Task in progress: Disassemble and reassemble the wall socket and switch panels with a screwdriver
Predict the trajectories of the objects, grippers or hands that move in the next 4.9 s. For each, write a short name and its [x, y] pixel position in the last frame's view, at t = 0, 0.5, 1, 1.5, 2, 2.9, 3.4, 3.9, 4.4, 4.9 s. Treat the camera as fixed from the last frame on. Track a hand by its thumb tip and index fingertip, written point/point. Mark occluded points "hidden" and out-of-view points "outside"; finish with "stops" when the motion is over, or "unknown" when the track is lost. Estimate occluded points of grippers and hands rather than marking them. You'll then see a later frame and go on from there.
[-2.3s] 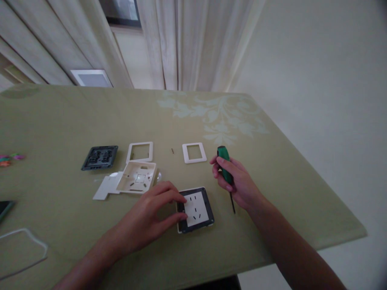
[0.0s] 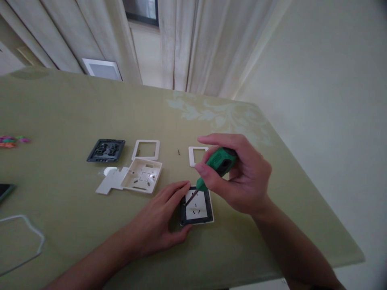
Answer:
green-handled screwdriver: [210, 172] [206, 172] [206, 175] [208, 189] [209, 199] [199, 203] [193, 206] [199, 203] [202, 199] [201, 200]
right hand: [197, 168]/[199, 143] [194, 169]/[195, 147] [194, 172]/[194, 152] [194, 189]/[196, 186] [191, 197]/[198, 201] [198, 215]/[191, 202] [218, 232]/[184, 196] [204, 226]/[185, 184] [202, 212]/[192, 178] [204, 210]/[190, 176]

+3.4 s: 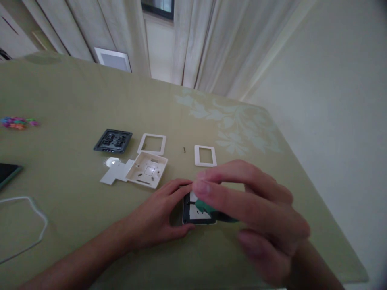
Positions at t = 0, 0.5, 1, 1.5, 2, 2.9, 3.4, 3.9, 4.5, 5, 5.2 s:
green-handled screwdriver: [209, 209] [216, 207] [218, 202] [216, 203] [217, 205] [215, 200] [214, 206] [214, 193] [207, 171] [203, 180] [244, 166]
wall socket in its box: [198, 205] [199, 206] [199, 206] [199, 206] [199, 206] [200, 205] [201, 208] [201, 209] [203, 208] [203, 207] [204, 213]
left hand: [191, 224]/[202, 187] [192, 225]/[199, 186] [188, 224]/[201, 187] [188, 222]/[199, 185] [188, 222]/[198, 185] [188, 222]/[200, 187] [189, 220]/[198, 189] [191, 217]/[196, 184] [190, 216]/[195, 184] [190, 214]/[194, 182] [194, 224]/[197, 189]
right hand: [237, 241]/[200, 197] [221, 232]/[201, 184] [216, 216]/[207, 178] [219, 214]/[205, 176] [219, 217]/[205, 179] [216, 210]/[205, 179] [215, 201]/[197, 184] [194, 189]/[201, 160] [197, 197]/[190, 168] [194, 209]/[191, 185] [232, 194]/[234, 165]

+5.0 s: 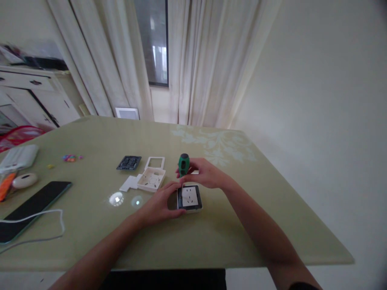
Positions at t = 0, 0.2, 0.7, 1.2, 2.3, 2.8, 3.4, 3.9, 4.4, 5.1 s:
green-handled screwdriver: [183, 169] [200, 156] [217, 143] [230, 139] [226, 143] [225, 143] [222, 149] [205, 163] [203, 165] [202, 169]
small metal screw: [178, 165] [178, 165] [179, 166] [197, 177] hidden hidden hidden hidden hidden hidden
left hand: [184, 210]/[185, 185] [185, 214]/[187, 190] [175, 165]/[178, 169] [195, 178]/[201, 180] [196, 199]/[197, 200] [199, 200]/[198, 201] [199, 196]/[203, 190] [195, 193]/[196, 195] stops
right hand: [177, 182]/[178, 175] [194, 168]/[198, 158] [211, 151]/[211, 137] [221, 145]/[221, 134] [217, 152]/[218, 141] [216, 151]/[217, 140] [213, 161]/[219, 153] [201, 174]/[202, 167] [199, 176]/[201, 169] [195, 183]/[200, 171]

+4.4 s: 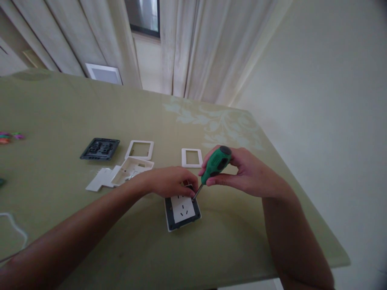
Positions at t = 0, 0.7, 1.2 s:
green-handled screwdriver: [211, 168] [208, 175] [214, 190]
right hand: [205, 187]/[206, 173] [198, 196]/[206, 177] [191, 208]/[206, 192]

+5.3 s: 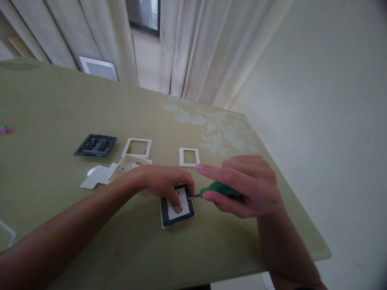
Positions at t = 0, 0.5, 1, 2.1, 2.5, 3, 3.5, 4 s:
green-handled screwdriver: [213, 190] [209, 178] [213, 185] [210, 178] [219, 183] [226, 147] [224, 149] [225, 150]
wall socket in its box: hidden [177, 205] [178, 205] [178, 207] [178, 208] [190, 220] stops
white square cover frame: [189, 157] [189, 157] [189, 157] [189, 157] [189, 157] [194, 159] [198, 245] [200, 227]
right hand: [206, 195]/[199, 170] [214, 186]/[193, 157] [205, 185]/[201, 171] [214, 188]/[193, 155] [204, 181]/[216, 174] [230, 150]/[222, 149] [227, 150]/[218, 153] [228, 152]/[217, 153]

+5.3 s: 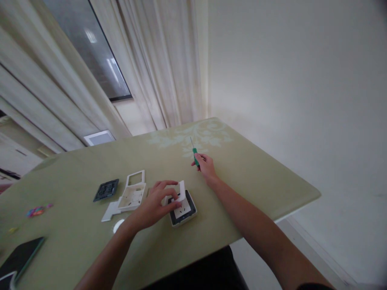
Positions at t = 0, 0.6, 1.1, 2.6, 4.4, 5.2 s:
green-handled screwdriver: [195, 154] [195, 154] [195, 153] [206, 142] [184, 163] [182, 165]
wall socket in its box: [183, 208] [183, 208] [183, 209] [199, 170] stops
white square cover frame: [177, 193] [163, 194] [183, 208] [198, 168] stops
white mounting box: [132, 196] [132, 196] [132, 196] [132, 196] [132, 196] [168, 206]
dark grey switch module: [106, 190] [106, 190] [106, 190] [106, 190] [137, 196] [158, 204]
left hand: [180, 201]/[176, 203] [162, 212]/[173, 202] [188, 222]/[189, 195] [199, 185]/[196, 159] [145, 203]/[142, 183] [166, 215]/[162, 193]
right hand: [195, 151]/[194, 157] [194, 152]/[194, 158] [194, 152]/[194, 158] [203, 154]/[207, 148] [184, 168]/[186, 165] [183, 170]/[184, 166]

